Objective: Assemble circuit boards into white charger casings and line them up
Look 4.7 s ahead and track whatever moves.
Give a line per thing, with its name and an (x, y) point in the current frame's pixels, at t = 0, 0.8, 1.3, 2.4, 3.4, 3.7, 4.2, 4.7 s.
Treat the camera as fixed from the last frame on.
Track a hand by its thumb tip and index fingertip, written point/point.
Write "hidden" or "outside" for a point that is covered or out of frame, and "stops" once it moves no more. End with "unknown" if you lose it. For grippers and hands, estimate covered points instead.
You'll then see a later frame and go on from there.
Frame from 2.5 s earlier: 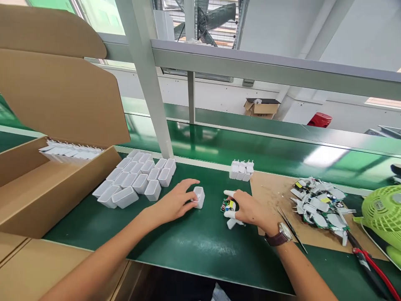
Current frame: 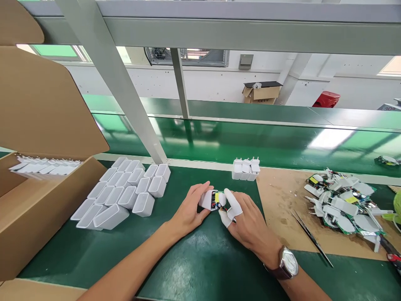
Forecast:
white charger casing: (206, 200) (214, 206) (213, 209) (217, 201) (219, 205) (218, 204) (215, 207) (215, 209)
circuit board with plug cap: (218, 200) (212, 200) (209, 203) (222, 185) (212, 188) (214, 187) (214, 203) (217, 202)
left hand: (211, 206)/(210, 182) (210, 205)/(212, 183) (212, 207)/(208, 185) (216, 210)/(207, 181) (218, 213)/(214, 193) (220, 219)/(210, 187) (205, 196)/(207, 195) (215, 209)/(216, 208)
right hand: (230, 210)/(226, 190) (224, 213)/(213, 203) (222, 213)/(211, 202) (220, 205)/(221, 198) (225, 198)/(220, 200) (225, 199)/(222, 199) (212, 220)/(216, 188) (210, 221)/(216, 188)

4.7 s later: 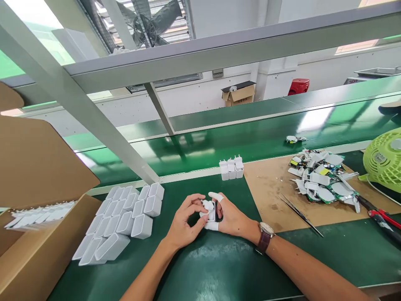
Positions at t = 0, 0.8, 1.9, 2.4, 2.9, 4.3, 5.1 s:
white charger casing: (210, 214) (211, 212) (217, 174) stops
white charger casing: (142, 227) (142, 227) (142, 227) (140, 231) (198, 214) (200, 214) (194, 218)
circuit board with plug cap: (293, 140) (293, 140) (293, 140) (293, 140) (249, 147) (213, 210) (209, 198)
left hand: (206, 214)/(208, 213) (209, 220)/(215, 209) (207, 177)/(205, 169) (148, 235)/(140, 243) (202, 222)/(198, 219) (203, 228)/(194, 198) (203, 234)/(198, 208)
right hand: (206, 227)/(207, 195) (207, 227)/(210, 190) (243, 178)/(246, 161) (236, 184)/(236, 167) (256, 150)/(254, 142) (227, 216)/(215, 201) (222, 206)/(219, 186)

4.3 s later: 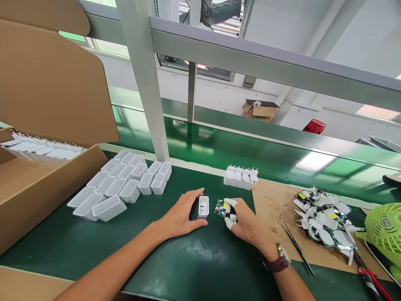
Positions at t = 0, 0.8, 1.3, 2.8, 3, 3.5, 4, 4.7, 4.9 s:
white charger casing: (204, 207) (199, 209) (202, 208) (203, 209) (203, 209) (208, 213) (209, 210) (209, 209) (214, 211)
circuit board with plug cap: (224, 209) (237, 196) (230, 206) (228, 205) (228, 205) (213, 212) (208, 202) (207, 205) (212, 205)
left hand: (204, 222)/(204, 190) (204, 228)/(204, 202) (210, 217)/(208, 198) (212, 221)/(210, 200) (212, 220)/(210, 200) (211, 221)/(216, 198) (210, 218)/(208, 188) (206, 213)/(205, 202) (206, 212)/(206, 203)
right hand: (230, 219)/(222, 201) (234, 209)/(237, 189) (222, 223)/(223, 202) (222, 223)/(223, 199) (221, 224)/(223, 200) (223, 218)/(215, 207) (219, 221)/(209, 211) (215, 223)/(208, 209) (219, 220)/(217, 201)

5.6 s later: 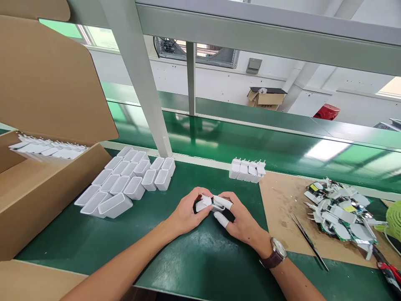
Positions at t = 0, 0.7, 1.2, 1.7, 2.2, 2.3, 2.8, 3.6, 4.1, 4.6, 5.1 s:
white charger casing: (216, 205) (217, 205) (221, 204) (221, 207) (224, 208) (223, 208) (221, 205) (229, 165) stops
circuit board with plug cap: (210, 201) (215, 189) (219, 200) (220, 203) (225, 202) (225, 202) (222, 199) hidden hidden hidden hidden
white charger casing: (162, 180) (162, 180) (162, 180) (162, 180) (162, 180) (162, 180) (162, 180) (162, 180) (161, 177) (210, 190) (205, 190)
left hand: (210, 206)/(210, 196) (217, 215)/(211, 186) (212, 203)/(216, 194) (217, 201)/(220, 189) (228, 203)/(231, 199) (229, 204)/(233, 201) (224, 210)/(225, 197) (233, 169)/(228, 151) (167, 182)/(157, 180) (215, 200)/(210, 197) (209, 201)/(207, 198)
right hand: (219, 213)/(211, 199) (224, 200)/(214, 204) (219, 216)/(225, 187) (216, 221)/(218, 189) (218, 221)/(217, 189) (219, 221)/(217, 191) (216, 221)/(218, 187) (219, 213)/(218, 190) (219, 215)/(216, 197) (306, 206)/(296, 191) (391, 195)/(363, 180)

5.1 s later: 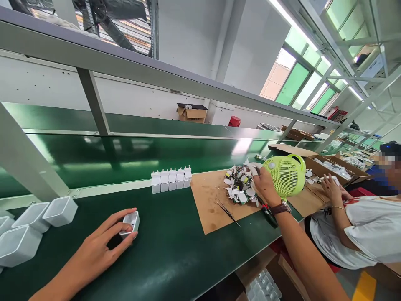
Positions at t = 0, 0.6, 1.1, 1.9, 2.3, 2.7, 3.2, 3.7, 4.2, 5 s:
white charger casing: (130, 224) (124, 230) (129, 232) (132, 234) (130, 236) stops
circuit board with plug cap: (254, 171) (162, 237) (163, 243) (142, 223) (141, 230) stops
left hand: (132, 235)/(131, 233) (127, 240)/(126, 242) (131, 241)/(128, 244) (135, 247)/(129, 213) (135, 245)/(130, 212) (137, 245)/(132, 213) stops
right hand: (252, 170)/(243, 166) (183, 230)/(161, 238) (169, 226)/(161, 223) (156, 228)/(145, 210) (157, 237)/(145, 221) (157, 239)/(146, 219) stops

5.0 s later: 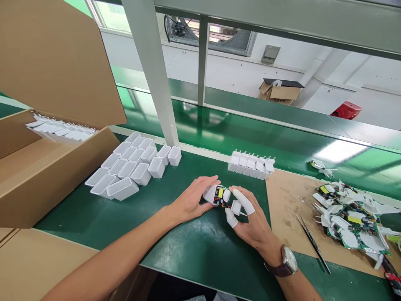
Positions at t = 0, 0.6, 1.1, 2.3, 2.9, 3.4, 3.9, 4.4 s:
white charger casing: (211, 194) (210, 195) (216, 195) (221, 194) (219, 192) (220, 196) (223, 198) (224, 194)
circuit board with plug cap: (223, 196) (222, 196) (216, 201) (215, 192) (213, 190) (214, 192) (222, 182) (219, 184)
left hand: (216, 203)/(219, 177) (215, 203)/(219, 178) (212, 203)/(220, 185) (217, 200)/(222, 179) (214, 193)/(218, 186) (218, 203)/(217, 176) (223, 209)/(218, 179) (217, 197)/(218, 177)
right hand: (233, 209)/(233, 190) (231, 210)/(231, 192) (233, 207)/(228, 194) (224, 202)/(216, 191) (222, 203)/(216, 190) (221, 202)/(219, 185) (230, 192)/(223, 191) (226, 197)/(225, 187)

